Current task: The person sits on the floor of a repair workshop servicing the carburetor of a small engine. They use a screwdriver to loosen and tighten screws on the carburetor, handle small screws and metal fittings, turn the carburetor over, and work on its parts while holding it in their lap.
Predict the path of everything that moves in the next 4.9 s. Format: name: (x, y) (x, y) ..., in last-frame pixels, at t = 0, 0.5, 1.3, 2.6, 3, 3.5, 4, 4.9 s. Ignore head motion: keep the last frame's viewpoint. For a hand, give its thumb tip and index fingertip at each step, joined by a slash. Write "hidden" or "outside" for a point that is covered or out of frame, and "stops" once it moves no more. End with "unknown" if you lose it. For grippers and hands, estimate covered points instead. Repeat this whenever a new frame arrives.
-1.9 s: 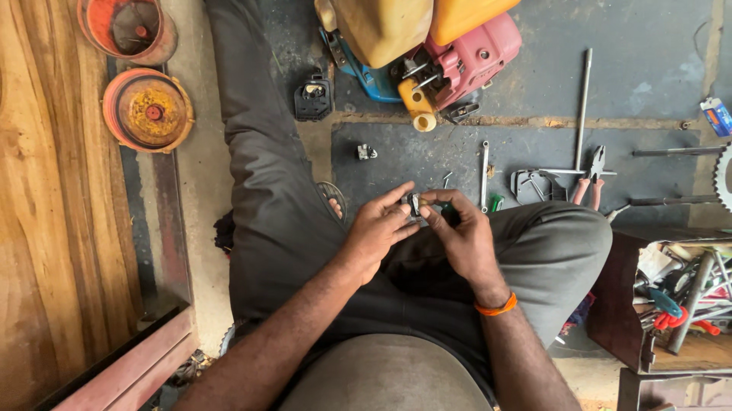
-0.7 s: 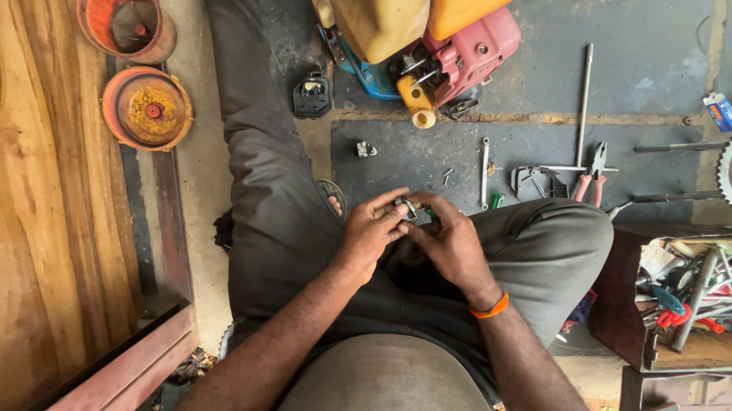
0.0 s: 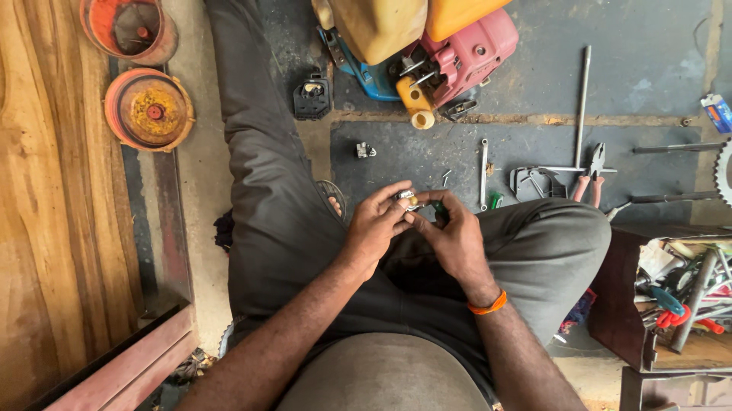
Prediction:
small green-handled screwdriver: (439, 211) (444, 208) (447, 209) (440, 212) (446, 209) (443, 209) (446, 206) (423, 224)
right hand: (410, 219)/(420, 201) (425, 207)/(425, 206) (424, 205)/(431, 198) (415, 219)/(428, 199) (421, 219)/(428, 196) (429, 211)/(427, 196) (436, 203)/(427, 193) (426, 204)/(412, 205)

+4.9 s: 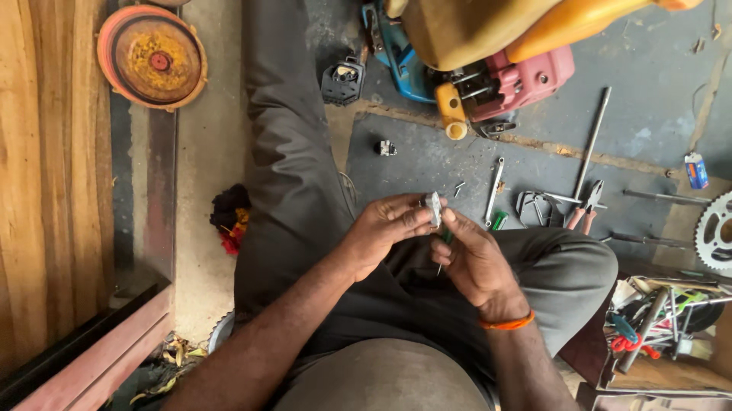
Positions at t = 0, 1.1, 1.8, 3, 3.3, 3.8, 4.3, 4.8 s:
carburetor cover with yellow primer bulb: (432, 209) (385, 171) (457, 215) (462, 279) (468, 285) (472, 274) (483, 257) (482, 255)
metal carburetor body: (387, 148) (454, 181) (506, 213) (487, 284) (492, 290) (495, 274) (504, 264) (505, 263)
small green-handled screwdriver: (446, 237) (467, 197) hidden (531, 290) (534, 294) (533, 284) (533, 275) (534, 271)
left hand: (426, 212)/(440, 199) (376, 174)/(392, 172) (452, 218)/(462, 212) (457, 258)/(471, 274) (466, 264)/(479, 281) (470, 260)/(475, 265) (479, 256)/(482, 248) (485, 261)/(485, 247)
right hand: (453, 218)/(436, 215) (472, 180)/(451, 165) (526, 205)/(504, 196) (509, 309)/(499, 289) (519, 316)/(505, 299) (514, 302)/(504, 295) (505, 292)/(519, 255) (501, 286)/(506, 246)

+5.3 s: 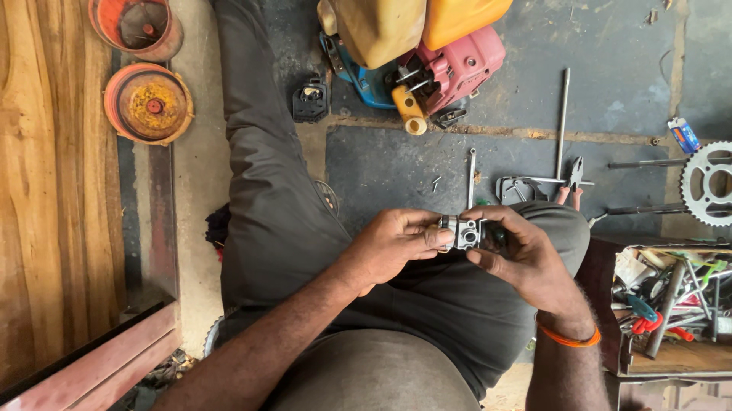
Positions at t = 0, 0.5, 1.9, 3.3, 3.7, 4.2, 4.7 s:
metal carburetor body: (467, 234) (482, 243) (473, 244) (463, 231) (447, 220) (447, 224) (437, 224)
small green-handled screwdriver: (494, 236) (506, 244) (507, 247) hidden hidden (466, 242) (464, 246)
left hand: (446, 234)/(452, 228) (461, 248)/(465, 234) (454, 245)/(457, 234) (447, 235)/(447, 226) (434, 223)/(432, 239) (425, 216)/(432, 237) (436, 239)/(439, 202)
right hand: (471, 259)/(467, 220) (487, 267)/(484, 227) (476, 271)/(474, 228) (465, 257)/(474, 211) (428, 249)/(460, 208) (438, 249)/(454, 215) (444, 256)/(450, 218)

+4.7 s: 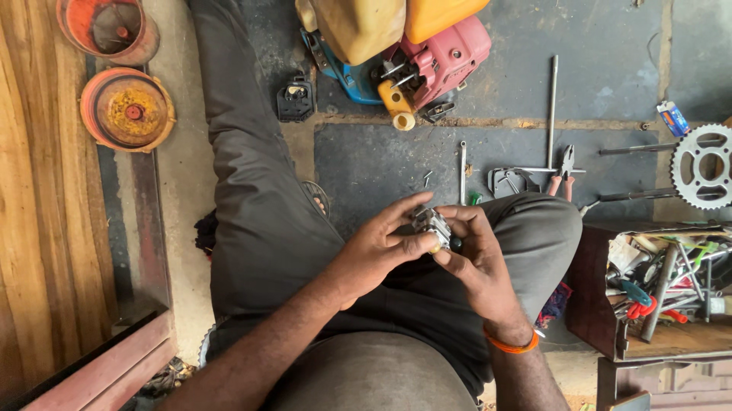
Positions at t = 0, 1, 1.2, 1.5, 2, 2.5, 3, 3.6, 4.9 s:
carburetor cover with yellow primer bulb: (433, 237) (445, 229) (441, 218) (432, 215) (428, 203) (381, 193) (370, 188) (374, 189) (377, 191)
metal carburetor body: (428, 221) (415, 223) (412, 214) (403, 212) (400, 199) (360, 189) (353, 188) (361, 191) (364, 194)
small green-handled screwdriver: (455, 242) (434, 256) (426, 250) (421, 248) (423, 236) hidden hidden hidden (411, 192)
left hand: (426, 238)/(429, 199) (428, 240)/(446, 209) (429, 230)/(444, 209) (423, 222)/(433, 207) (418, 202)/(413, 154) (381, 188)/(357, 152) (365, 174)/(354, 156) (367, 176)/(372, 160) (375, 170)/(378, 158)
right hand: (436, 254)/(440, 214) (459, 233)/(430, 229) (451, 228)/(425, 226) (441, 227)/(416, 221) (438, 212)/(419, 206) (442, 179)/(435, 176) (428, 179)/(446, 172) (429, 177)/(440, 178) (381, 186)/(387, 182)

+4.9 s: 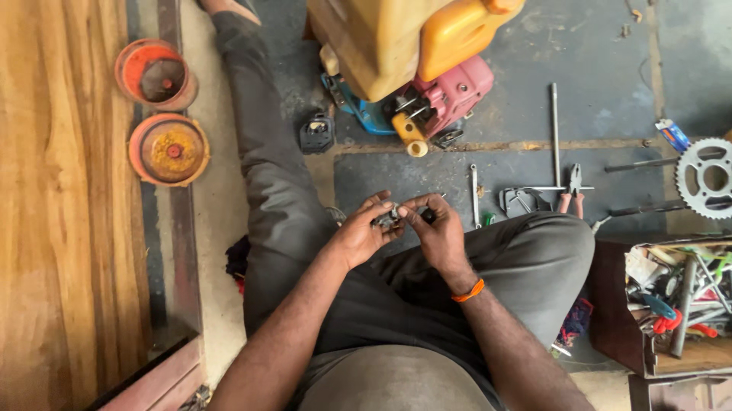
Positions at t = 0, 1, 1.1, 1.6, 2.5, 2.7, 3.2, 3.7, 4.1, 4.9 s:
carburetor cover with yellow primer bulb: (396, 215) (381, 207) (378, 207) (376, 210) (379, 215) (382, 212) (379, 212) (383, 211) (392, 210) (398, 219)
metal carburetor body: (384, 218) (371, 216) (368, 215) (366, 217) (370, 221) (373, 219) (369, 221) (375, 219) (381, 215) (385, 220)
small green-handled screwdriver: (428, 215) (440, 231) (440, 231) hidden hidden hidden hidden hidden hidden (434, 214)
small metal screw: (442, 206) (442, 206) (442, 206) hidden hidden hidden hidden hidden hidden (406, 211)
left hand: (393, 196)/(395, 185) (372, 192)/(381, 184) (370, 186)/(376, 181) (374, 188)/(382, 176) (380, 197)/(388, 181) (383, 196)/(392, 177) (382, 194)/(389, 177) (388, 193)/(397, 174) (391, 189)/(409, 170) (393, 207)/(406, 188)
right hand: (400, 210)/(405, 207) (386, 234)/(388, 221) (383, 237)/(386, 211) (452, 186)/(453, 182) (449, 188)/(452, 183) (449, 189)/(453, 180) (445, 192)/(446, 192) (438, 187)/(444, 179) (412, 179)/(412, 175) (415, 212)/(407, 206)

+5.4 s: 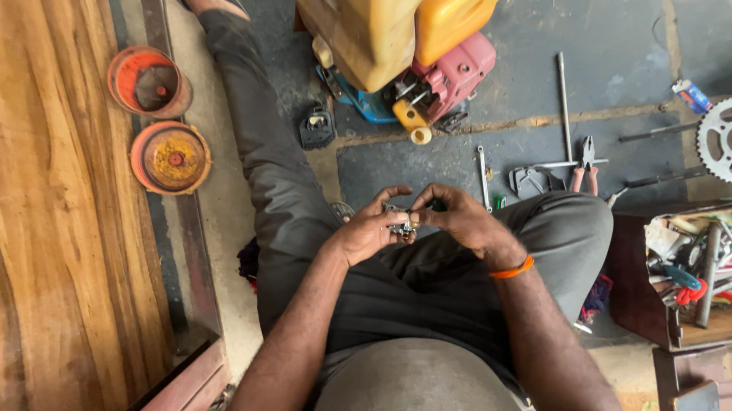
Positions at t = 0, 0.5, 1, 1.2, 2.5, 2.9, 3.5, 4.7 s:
carburetor cover with yellow primer bulb: (406, 221) (381, 206) (200, 214) (196, 218) (164, 255) outside hidden (293, 134)
metal carburetor body: (395, 221) (366, 208) (189, 218) (187, 223) (165, 270) outside hidden (259, 146)
small green-handled screwdriver: (436, 207) (499, 230) (560, 253) (560, 253) (560, 253) hidden hidden hidden
left hand: (406, 214)/(414, 189) (368, 201)/(377, 176) (197, 208)/(223, 178) (178, 205)/(203, 177) (136, 252)/(162, 224) outside unknown
right hand: (415, 218)/(416, 212) (606, 147)/(597, 161) (524, 256)/(529, 254) (467, 262)/(471, 260) (467, 259)/(474, 256) (560, 245)/(568, 244) (470, 200)/(478, 194) (403, 229)/(409, 232)

